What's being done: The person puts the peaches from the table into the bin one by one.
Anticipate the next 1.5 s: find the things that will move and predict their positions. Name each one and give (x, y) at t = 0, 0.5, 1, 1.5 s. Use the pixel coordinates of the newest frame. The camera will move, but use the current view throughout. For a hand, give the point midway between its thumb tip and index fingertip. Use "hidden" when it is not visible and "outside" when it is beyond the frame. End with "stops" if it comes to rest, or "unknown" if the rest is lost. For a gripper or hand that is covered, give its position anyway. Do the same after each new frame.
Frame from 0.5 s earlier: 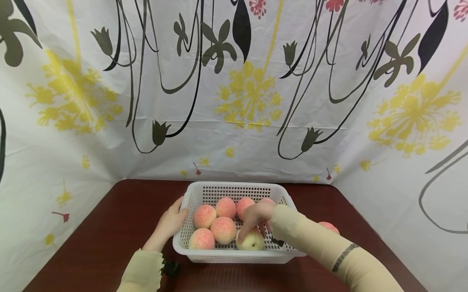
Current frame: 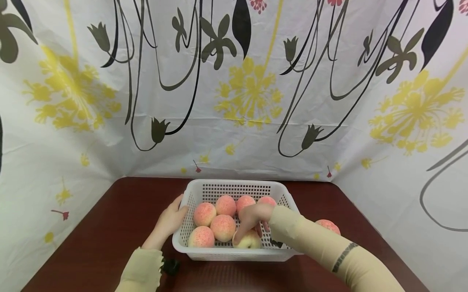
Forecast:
right hand: (246, 239) (246, 240) (245, 230) (290, 184)

